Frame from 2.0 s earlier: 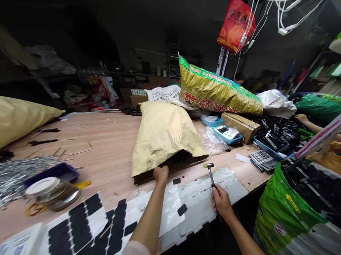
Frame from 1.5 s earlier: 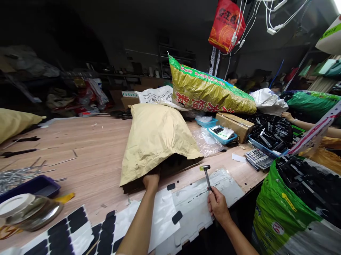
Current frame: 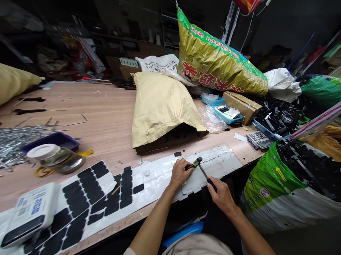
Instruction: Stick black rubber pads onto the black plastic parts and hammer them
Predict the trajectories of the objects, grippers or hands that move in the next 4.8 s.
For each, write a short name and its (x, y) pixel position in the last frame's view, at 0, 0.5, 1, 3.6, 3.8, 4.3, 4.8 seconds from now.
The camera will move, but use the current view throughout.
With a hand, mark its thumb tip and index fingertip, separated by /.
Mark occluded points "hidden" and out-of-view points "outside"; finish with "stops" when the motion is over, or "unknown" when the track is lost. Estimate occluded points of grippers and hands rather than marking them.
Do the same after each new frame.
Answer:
small yellow-tipped hammer: (206, 176) (206, 168) (219, 149) stops
right hand: (209, 183)/(206, 176) (209, 175)/(206, 169) (219, 150)/(217, 154) (219, 151)/(217, 155) (219, 151)/(216, 153) (219, 150)/(216, 154) (218, 154)/(216, 153)

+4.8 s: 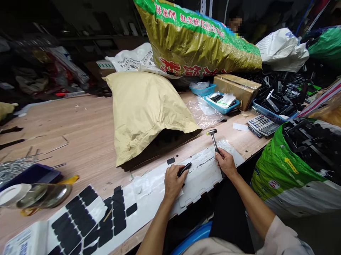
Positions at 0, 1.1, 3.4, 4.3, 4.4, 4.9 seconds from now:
small yellow-tipped hammer: (217, 149) (200, 171) (212, 148) (212, 149) stops
left hand: (186, 169)/(185, 167) (186, 169)/(186, 166) (158, 141)/(156, 147) (180, 169)/(180, 166) stops
right hand: (215, 153)/(213, 152) (204, 180)/(199, 174) (210, 153)/(209, 152) stops

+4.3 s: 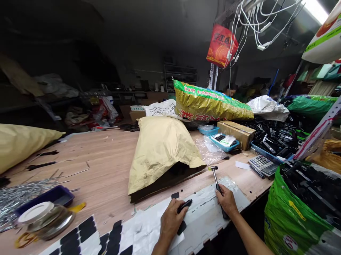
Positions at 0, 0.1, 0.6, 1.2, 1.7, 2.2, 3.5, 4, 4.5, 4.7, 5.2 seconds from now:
small yellow-tipped hammer: (217, 186) (218, 186) (218, 188) (211, 207) (207, 211) (203, 215) (220, 185) (218, 185) (219, 183) (220, 184) (219, 191)
black plastic part: hidden hidden hidden hidden hidden hidden hidden hidden hidden (186, 195) (190, 204)
left hand: (185, 206)/(186, 204) (185, 207)/(186, 204) (184, 208)/(186, 204) (189, 206)/(188, 202) (189, 205)/(189, 201) (188, 206)/(188, 201) outside unknown
right hand: (216, 190)/(215, 189) (216, 190)/(215, 190) (216, 191)/(215, 189) (214, 223)/(212, 208) unknown

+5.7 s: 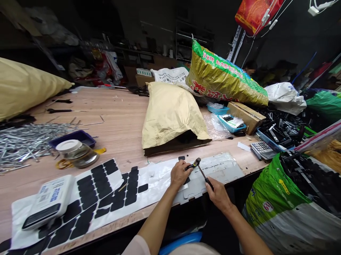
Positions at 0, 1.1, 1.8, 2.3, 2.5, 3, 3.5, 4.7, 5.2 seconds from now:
small yellow-tipped hammer: (205, 176) (222, 157) (221, 156) (221, 156) (221, 156) (222, 156) (221, 156) (209, 166) (217, 159)
black plastic part: hidden hidden hidden hidden hidden (183, 158) (189, 165) (190, 165) (195, 176)
left hand: (191, 168)/(192, 165) (193, 172)/(193, 171) (204, 216)/(199, 222) unknown
right hand: (208, 183)/(205, 178) (221, 157)/(220, 162) (221, 157)/(219, 161) (220, 156)/(219, 160) (221, 156)/(219, 161) (221, 156)/(219, 160) (220, 159)/(218, 160) (210, 172)/(208, 168) (217, 162)/(214, 161)

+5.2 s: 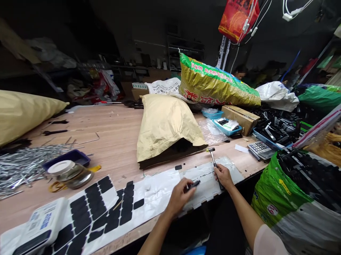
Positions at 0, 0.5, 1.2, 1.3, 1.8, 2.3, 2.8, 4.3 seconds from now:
small yellow-tipped hammer: (215, 164) (215, 165) (215, 163) (215, 164) (208, 173) (202, 180) (208, 168) (214, 165)
black plastic part: hidden hidden (182, 147) (183, 152) (189, 172) (187, 172) (188, 172) hidden
left hand: (195, 190)/(195, 188) (196, 242)/(197, 227) (185, 149)/(183, 148) (185, 155)/(184, 154) (188, 173)/(189, 170) stops
right hand: (214, 167)/(213, 167) (214, 167)/(213, 167) (214, 166)/(212, 167) (215, 166)/(212, 166) (210, 180)/(207, 173) (205, 188)/(201, 182) (208, 175)/(207, 170) (213, 165)/(212, 165)

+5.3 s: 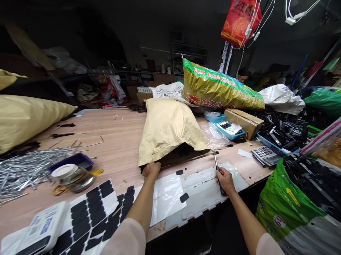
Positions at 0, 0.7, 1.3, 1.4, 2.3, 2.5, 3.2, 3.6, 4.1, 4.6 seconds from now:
small yellow-tipped hammer: (217, 169) (217, 169) (204, 190) (204, 190) (216, 168) (217, 168) (217, 168) (217, 167) (217, 168) (218, 173)
black plastic part: hidden (190, 179) (189, 179) (189, 179) (189, 182) (202, 231) hidden hidden hidden hidden
left hand: (161, 163)/(157, 165) (191, 181)/(190, 178) (191, 180)/(190, 179) (191, 180)/(190, 180) (193, 186)/(191, 185) (202, 232)/(201, 230) (193, 166)/(193, 171) (184, 152)/(181, 156) (189, 181)/(189, 178) (191, 182)/(191, 179)
right hand: (216, 170)/(215, 170) (216, 173)/(215, 171) (209, 199)/(204, 190) (208, 199)/(203, 191) (217, 172)/(215, 171) (218, 172)/(216, 170) (217, 172)/(215, 170) (217, 172)/(215, 170) (218, 172)/(216, 170) (217, 178)/(216, 174)

